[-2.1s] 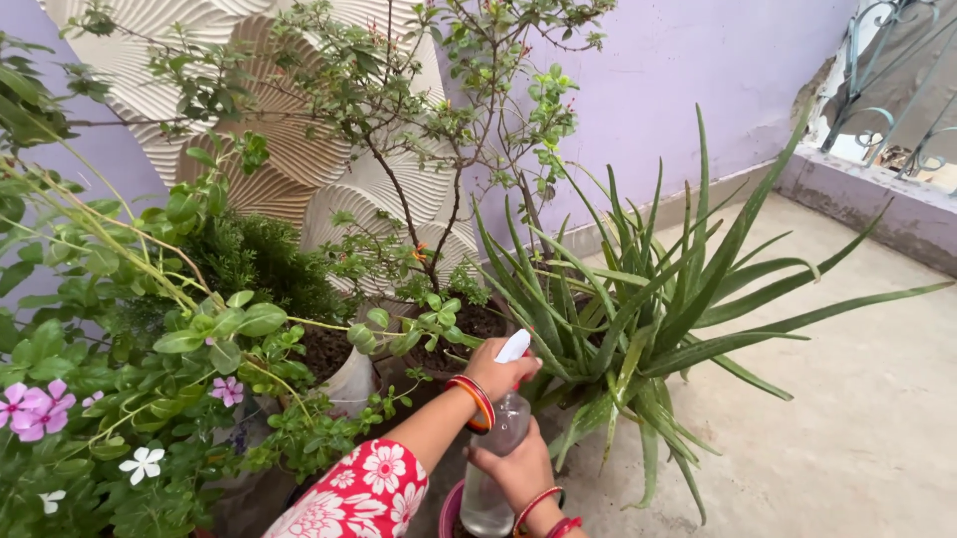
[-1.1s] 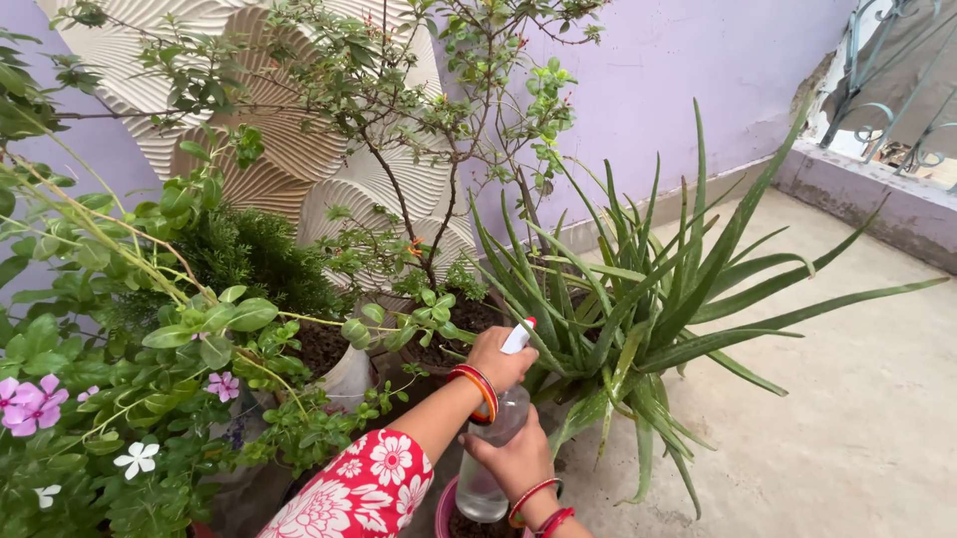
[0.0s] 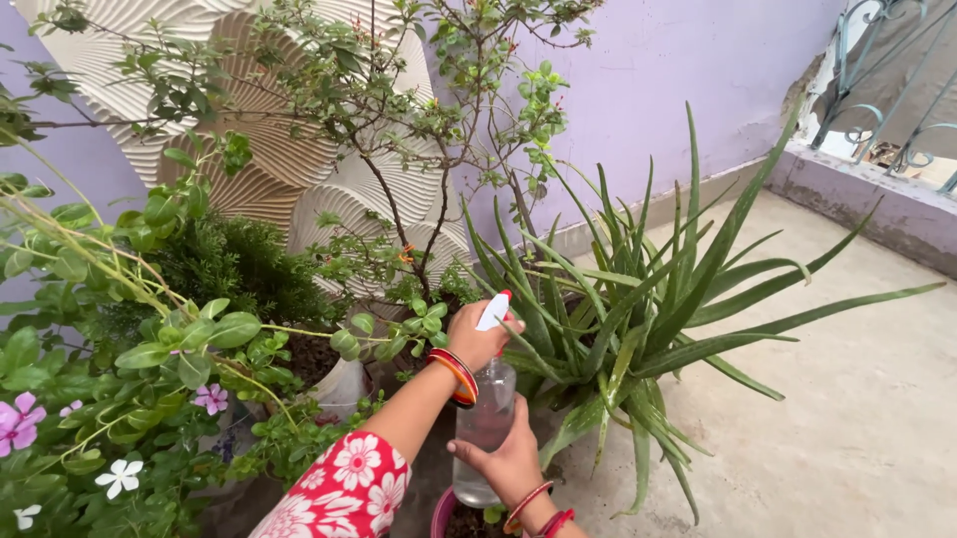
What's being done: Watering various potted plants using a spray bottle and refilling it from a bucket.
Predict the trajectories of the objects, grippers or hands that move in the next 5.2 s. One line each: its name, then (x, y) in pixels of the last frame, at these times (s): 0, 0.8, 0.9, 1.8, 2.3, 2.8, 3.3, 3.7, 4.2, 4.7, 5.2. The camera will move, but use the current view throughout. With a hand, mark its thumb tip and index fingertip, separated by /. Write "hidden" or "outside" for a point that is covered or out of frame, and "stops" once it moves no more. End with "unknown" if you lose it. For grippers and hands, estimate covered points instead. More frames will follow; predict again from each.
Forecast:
clear spray bottle with white and red trigger: (486, 407) (498, 405) (499, 407) (545, 397) (547, 395) (549, 395) stops
left hand: (517, 321)/(506, 328) (529, 318)/(520, 337) (544, 330)/(536, 339) (598, 321)/(577, 329) (607, 324)/(595, 327) (599, 321)/(591, 323) (607, 330)/(604, 328) (608, 327)/(591, 329) (608, 324)/(598, 324) (615, 325)/(603, 324) (617, 321)/(602, 322)
right hand: (452, 443)/(507, 389) (462, 442)/(517, 388) (457, 443)/(515, 395) (494, 417)/(556, 389) (499, 411)/(560, 389) (503, 410)/(563, 384) (504, 411)/(566, 384) (503, 416)/(565, 391) (507, 408)/(572, 383) (507, 406)/(578, 383) (510, 407)/(583, 383)

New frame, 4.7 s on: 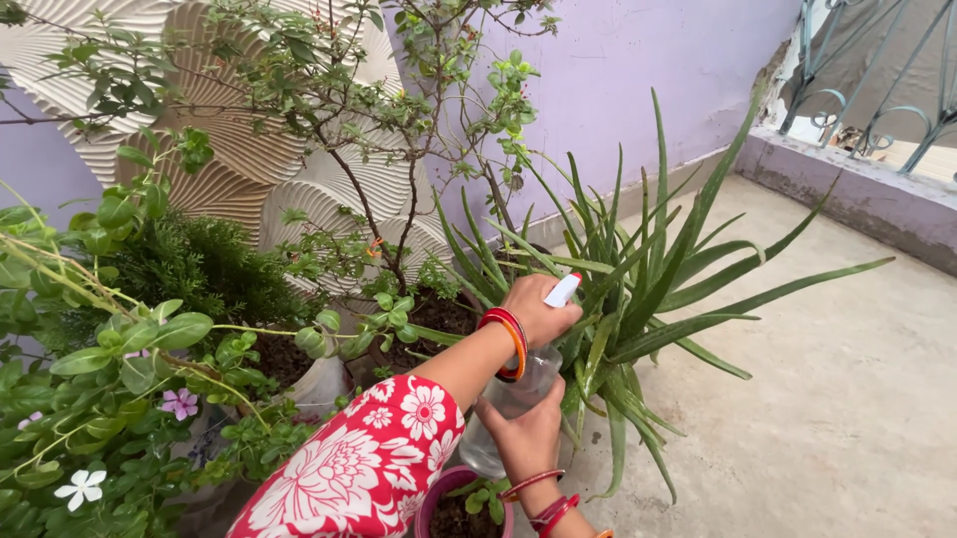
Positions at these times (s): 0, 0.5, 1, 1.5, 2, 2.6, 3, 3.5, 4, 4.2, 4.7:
left hand: (576, 309)/(564, 308) (578, 305)/(563, 307) (580, 311)/(567, 311) (585, 310)/(571, 309) (584, 309)/(566, 313) (575, 312)/(558, 316) (573, 311)/(560, 315) (575, 323)/(561, 323) (581, 307)/(558, 323) stops

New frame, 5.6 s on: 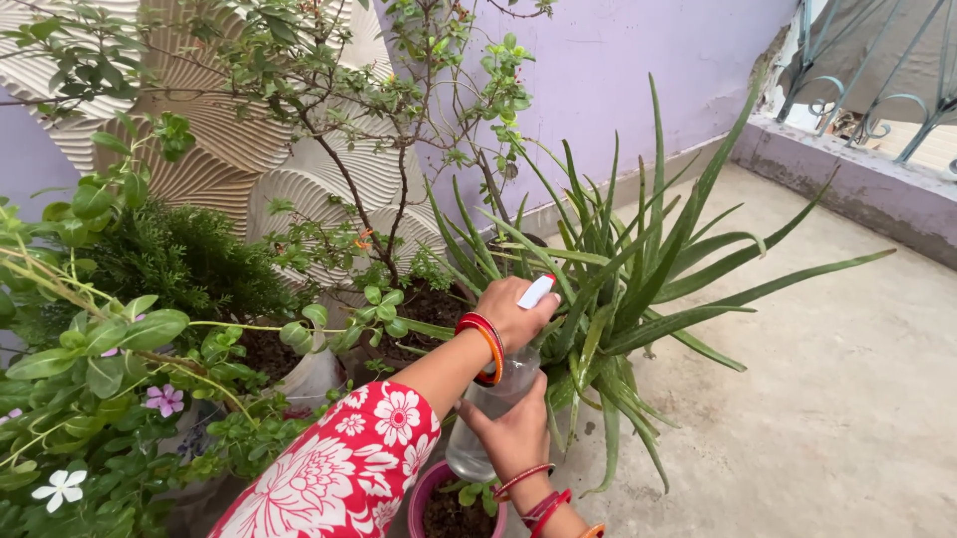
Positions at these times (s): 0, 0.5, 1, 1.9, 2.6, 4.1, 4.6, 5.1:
clear spray bottle with white and red trigger: (501, 381) (497, 386) (491, 392) (487, 395) (487, 401) (442, 453) (569, 484) (631, 498)
left hand: (557, 299)/(536, 313) (555, 305)/(532, 318) (542, 312)/(524, 320) (545, 305)/(519, 325) (545, 322)/(525, 327) outside/(461, 468) outside/(534, 489) (572, 517)/(585, 486)
right hand: (458, 404)/(520, 369) (452, 407)/(517, 373) (448, 412)/(509, 376) (445, 417)/(505, 377) (445, 420)/(505, 383) (421, 511)/(446, 413) (537, 454)/(556, 400) (591, 483)/(641, 384)

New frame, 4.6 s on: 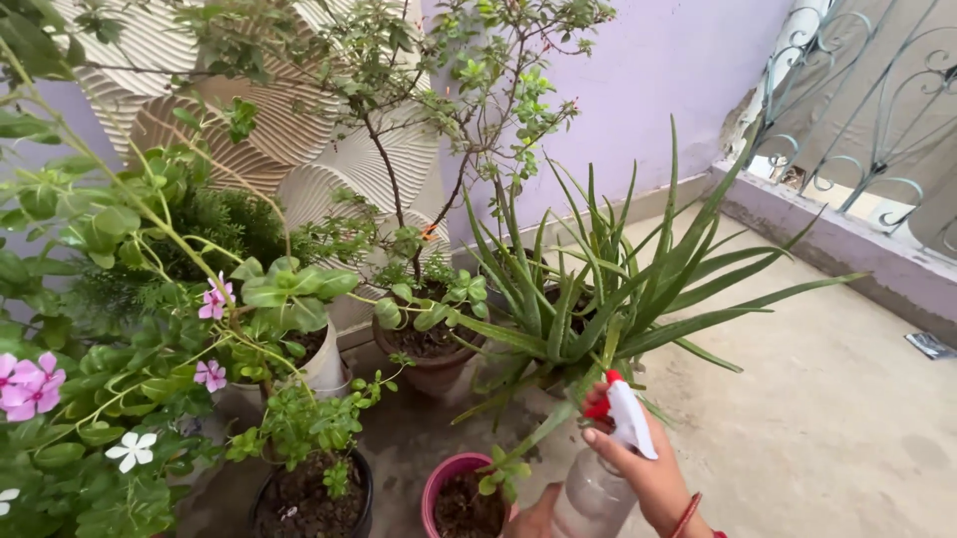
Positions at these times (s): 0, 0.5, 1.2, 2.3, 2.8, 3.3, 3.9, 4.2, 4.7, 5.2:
clear spray bottle with white and red trigger: (604, 477) (665, 485) (594, 466) (644, 526) (611, 489) (605, 460) (628, 459) (629, 457) (628, 469) (623, 470)
left hand: outside/(561, 491) (599, 517)/(609, 489) (579, 530)/(590, 465) outside/(586, 515) unknown
right hand: (588, 434)/(600, 391) (645, 453)/(683, 371) (673, 448)/(651, 409) (694, 535)/(621, 535) (598, 460)/(617, 470) (593, 418)/(589, 421) (623, 420)/(623, 418) (650, 401)/(641, 382) (639, 405)/(635, 423) (628, 406)/(627, 419)

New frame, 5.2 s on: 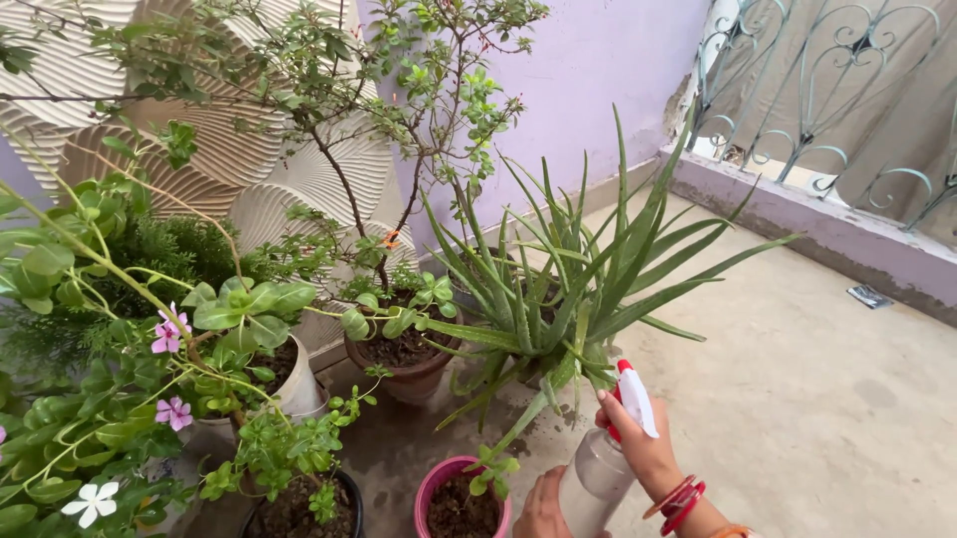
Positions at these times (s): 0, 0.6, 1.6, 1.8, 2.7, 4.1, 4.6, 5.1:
left hand: (605, 535)/(562, 464) (565, 505)/(561, 470) (565, 504)/(561, 469) (571, 504)/(566, 473) (574, 510)/(563, 473) (600, 537)/(562, 464) unknown
right hand: (602, 395)/(602, 408) (606, 392)/(603, 399) (603, 396)/(601, 406) (590, 403)/(592, 388) (591, 401)/(595, 405) (593, 394)/(592, 397) (587, 400)/(591, 400) (581, 396)/(585, 398)

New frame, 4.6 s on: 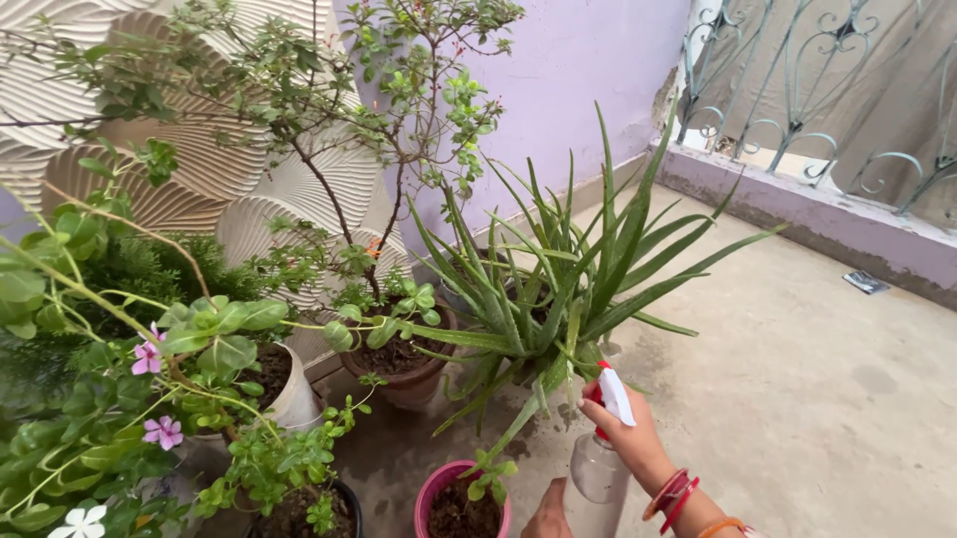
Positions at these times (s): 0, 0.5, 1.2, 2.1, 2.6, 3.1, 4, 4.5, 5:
clear spray bottle with white and red trigger: (600, 462) (592, 461) (584, 451) (544, 443) (547, 444) (550, 446) (544, 443) stops
right hand: (586, 402)/(589, 401) (580, 397)/(584, 399) (569, 393)/(571, 393) (530, 385)/(535, 389) stops

